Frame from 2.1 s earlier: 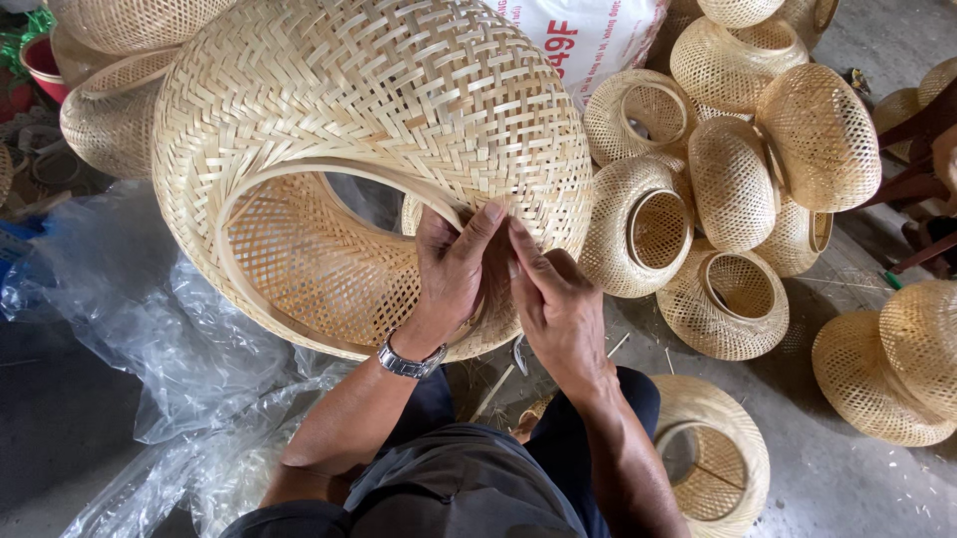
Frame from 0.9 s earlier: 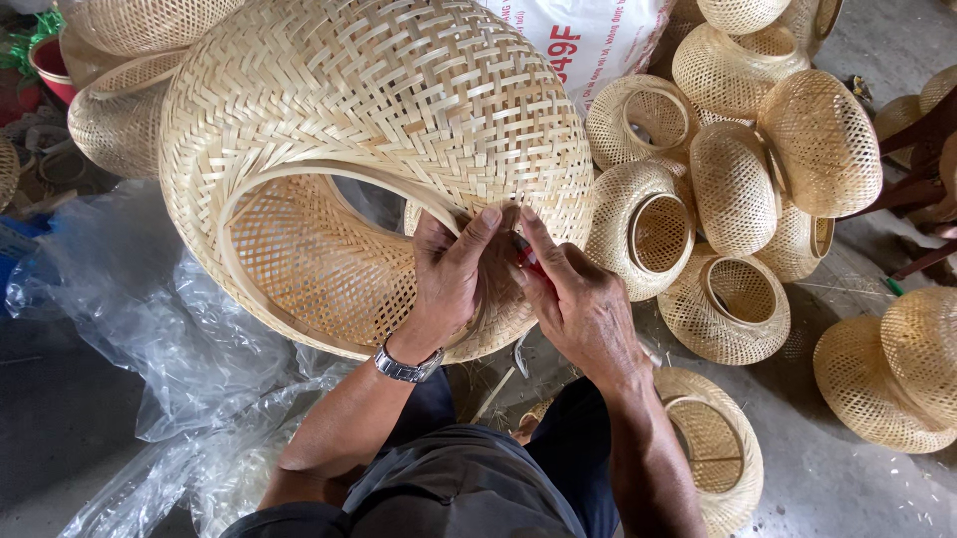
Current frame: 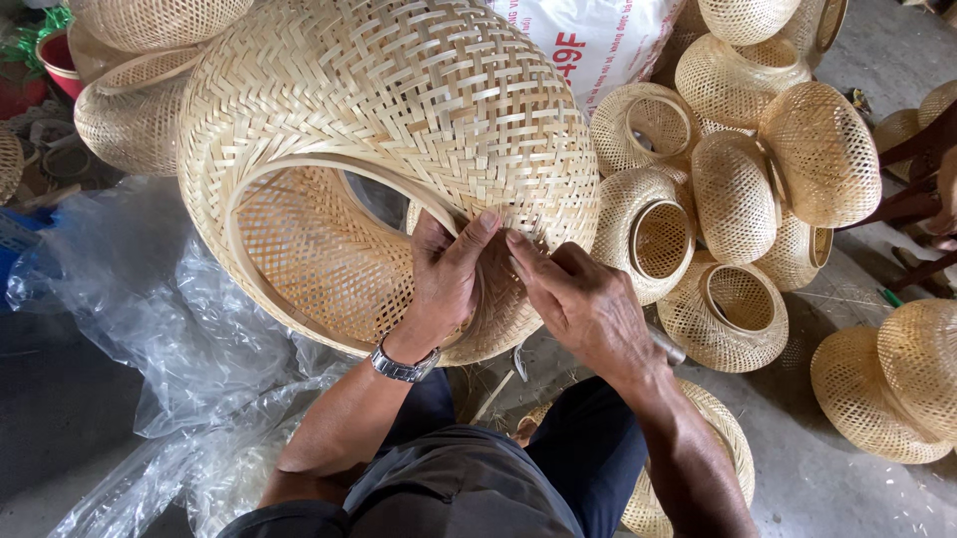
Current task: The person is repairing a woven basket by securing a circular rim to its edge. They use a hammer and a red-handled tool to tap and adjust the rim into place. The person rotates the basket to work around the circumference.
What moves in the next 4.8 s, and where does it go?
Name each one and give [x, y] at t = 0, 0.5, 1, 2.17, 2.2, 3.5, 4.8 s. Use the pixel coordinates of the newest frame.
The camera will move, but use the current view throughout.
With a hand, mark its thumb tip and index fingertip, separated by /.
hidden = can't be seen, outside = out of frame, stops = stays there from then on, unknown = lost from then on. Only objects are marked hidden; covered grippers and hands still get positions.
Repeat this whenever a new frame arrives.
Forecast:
large woven bamboo basket: [389, 172] [379, 168] [378, 170] [381, 186] [381, 186] [341, 174] [335, 169]
knife tool with red band and long handle: [598, 303] [577, 286] [556, 269] [628, 291] [627, 291] [533, 291] [684, 329]
left hand: [490, 217]/[485, 190] [470, 204]/[469, 185] [470, 205]/[471, 179] [466, 247]/[440, 194] [468, 246]/[441, 194] [495, 223]/[485, 206] [464, 209]/[457, 209]
right hand: [525, 278]/[513, 237] [592, 244]/[606, 200] [527, 269]/[549, 210] [606, 280]/[632, 234] [606, 280]/[631, 235] [512, 278]/[541, 222] [702, 252]/[718, 217]

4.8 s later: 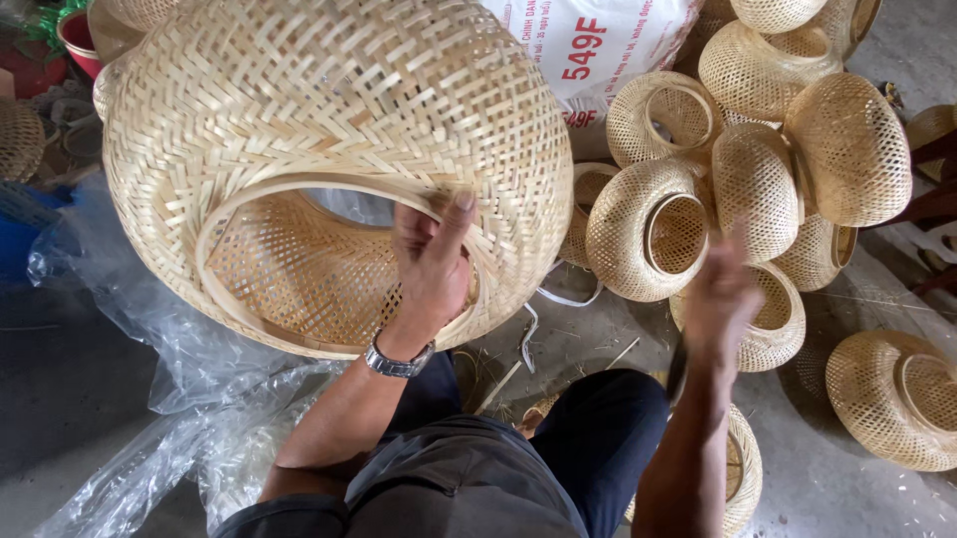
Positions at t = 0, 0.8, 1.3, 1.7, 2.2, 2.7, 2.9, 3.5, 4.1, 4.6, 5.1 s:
large woven bamboo basket: [338, 161] [432, 165] [431, 180] [431, 189] [446, 188] [421, 186] [425, 184] [438, 189] [420, 185] [425, 185] [433, 185]
knife tool with red band and long handle: [691, 329] [603, 305] [600, 336] [599, 354] [622, 400] [603, 318] [608, 298] [660, 312] [582, 311] [616, 324] [671, 306]
left hand: [468, 204]/[461, 203] [492, 204]/[477, 141] [506, 268]/[484, 201] [500, 290]/[486, 230] [497, 261]/[500, 252] [507, 254]/[505, 251] [507, 258]/[505, 256] [511, 265]/[514, 251] [511, 251]/[512, 239] stops
right hand: [712, 251]/[730, 215] [565, 285]/[610, 232] [559, 327]/[602, 264] [560, 352]/[602, 281] [616, 340]/[640, 295] [579, 317]/[607, 256] [579, 303]/[600, 236] [584, 297]/[567, 261] [557, 319]/[566, 251] [553, 306]/[545, 257] [586, 295]/[540, 267]

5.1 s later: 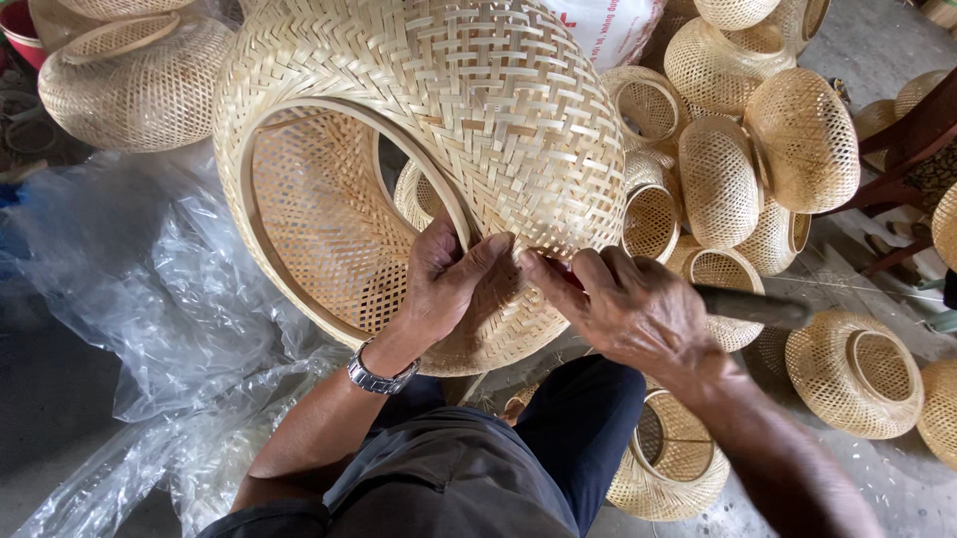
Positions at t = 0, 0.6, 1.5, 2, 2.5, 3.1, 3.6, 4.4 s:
large woven bamboo basket: [419, 172] [454, 190] [439, 184] [438, 184] [438, 182] [438, 181] [457, 184] [430, 175]
knife tool with red band and long handle: [658, 291] [753, 171] [606, 302] [651, 317] [625, 304] [647, 316] [646, 325] [637, 307]
left hand: [500, 241]/[504, 225] [500, 251]/[502, 241] [522, 265]/[529, 236] [523, 269]/[531, 235] [521, 269]/[530, 235] [520, 270]/[531, 231] [502, 226]/[506, 218] [459, 196]/[494, 202]
right hand: [574, 283]/[528, 255] [728, 180]/[751, 125] [565, 311]/[566, 239] [570, 316]/[551, 257] [576, 298]/[567, 245] [565, 312]/[542, 266] [585, 281]/[581, 245] [610, 274]/[639, 237]

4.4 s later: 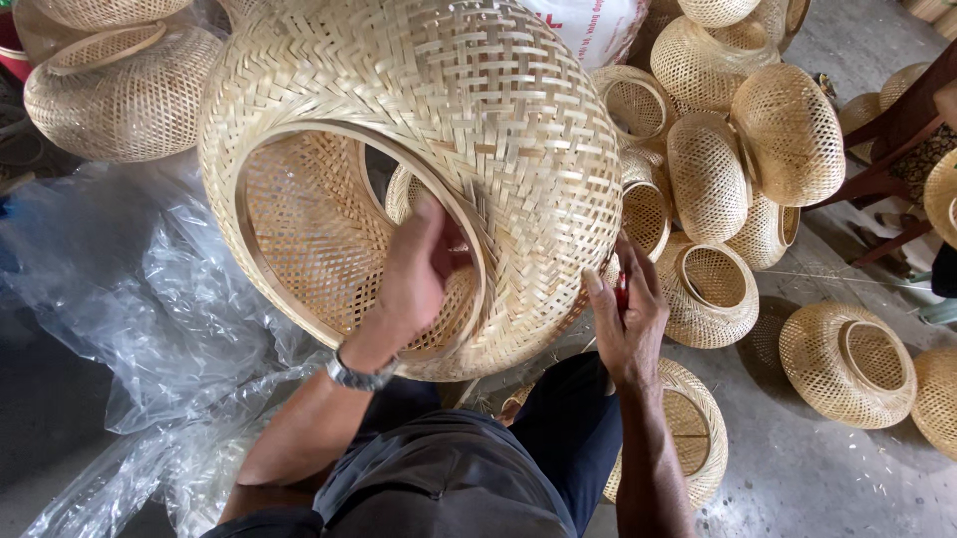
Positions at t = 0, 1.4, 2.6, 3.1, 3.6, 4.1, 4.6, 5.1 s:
large woven bamboo basket: [410, 179] [381, 160] [359, 155] [334, 157] [342, 160] [350, 161] [353, 160] [363, 163]
knife tool with red band and long handle: [621, 302] [544, 345] [517, 335] [497, 318] [484, 321] [499, 323] [503, 294] [512, 278]
left hand: [437, 199]/[473, 204] [420, 180]/[421, 161] [377, 179]/[374, 152] [443, 233]/[368, 149] [441, 237]/[377, 156] [436, 242]/[377, 155] [427, 247]/[375, 152] [433, 252]/[385, 154]
right hand: [592, 270]/[620, 233] [514, 323]/[540, 289] [480, 318]/[508, 272] [456, 306]/[475, 251] [450, 319]/[462, 253] [465, 303]/[480, 258] [469, 281]/[455, 252] [487, 275]/[456, 259]

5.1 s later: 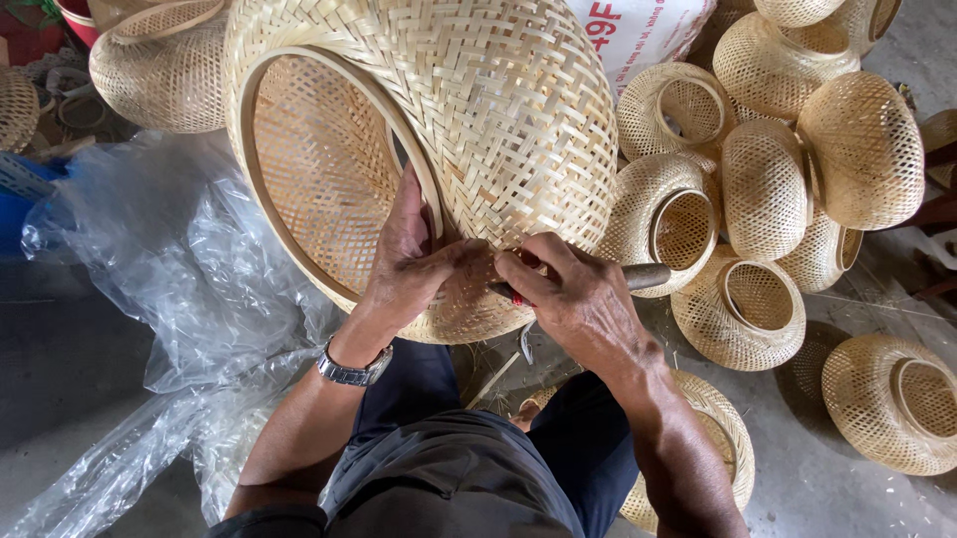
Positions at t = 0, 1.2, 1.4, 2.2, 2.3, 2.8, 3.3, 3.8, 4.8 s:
large woven bamboo basket: [419, 149] [395, 154] [385, 153] [381, 155] [381, 154] [375, 157] [377, 160] [379, 156] [396, 155]
knife tool with red band and long handle: [561, 284] [546, 327] [544, 333] [534, 327] [533, 323] [534, 310] [540, 292] [568, 283] [653, 255]
left hand: [480, 248]/[442, 142] [490, 248]/[416, 140] [492, 248]/[410, 139] [468, 238]/[439, 161] [467, 240]/[440, 165] [466, 246]/[443, 172] [475, 254]/[456, 186] [487, 259]/[466, 188] [504, 267]/[488, 197]
right hand: [534, 278]/[503, 259] [563, 315]/[564, 269] [529, 330]/[534, 281] [500, 324]/[526, 262] [492, 318]/[526, 249] [472, 308]/[509, 226] [475, 291]/[520, 207] [514, 269]/[546, 194] [557, 240]/[528, 201]

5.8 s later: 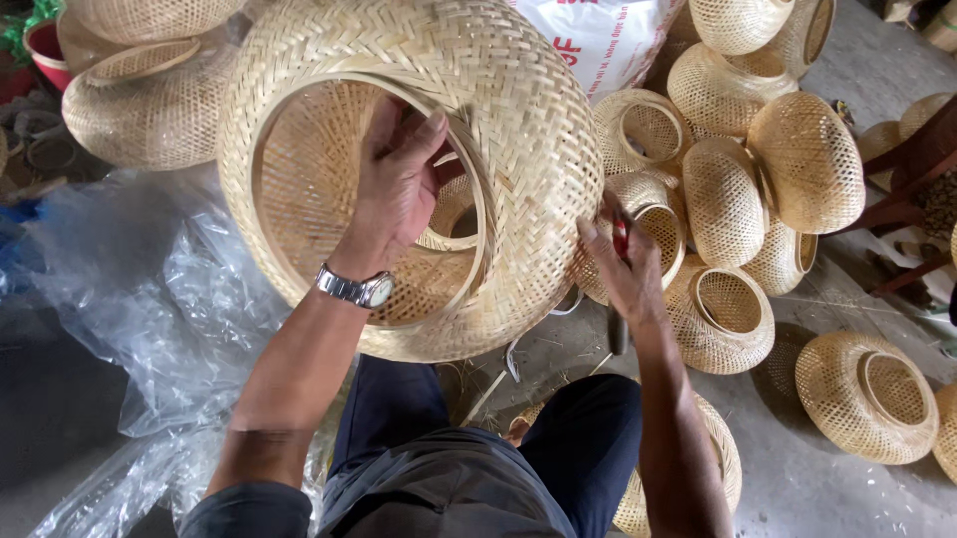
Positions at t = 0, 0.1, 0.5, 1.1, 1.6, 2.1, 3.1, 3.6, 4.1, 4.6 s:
large woven bamboo basket: [410, 172] [405, 172] [390, 159] [387, 165] [391, 166] [384, 167] [380, 162] [377, 159] [376, 157] [391, 163]
knife tool with red band and long handle: [619, 262] [615, 270] [598, 287] [584, 282] [581, 282] [577, 277] [565, 281] [563, 279] [570, 279] [571, 265]
left hand: [435, 120]/[429, 107] [449, 129]/[449, 99] [473, 165]/[470, 117] [489, 226]/[476, 169] [486, 227]/[474, 175] [482, 230]/[473, 181] [458, 219]/[475, 228] [454, 224]/[468, 242] [457, 224]/[469, 245] [463, 238]/[468, 263]
right hand: [589, 227]/[603, 195] [587, 237]/[599, 207] [565, 261]/[602, 223] [533, 260]/[599, 212] [525, 259]/[587, 210] [523, 253]/[575, 212] [498, 268]/[576, 216] [497, 262]/[562, 214] [501, 267]/[580, 214] [512, 252]/[592, 205]

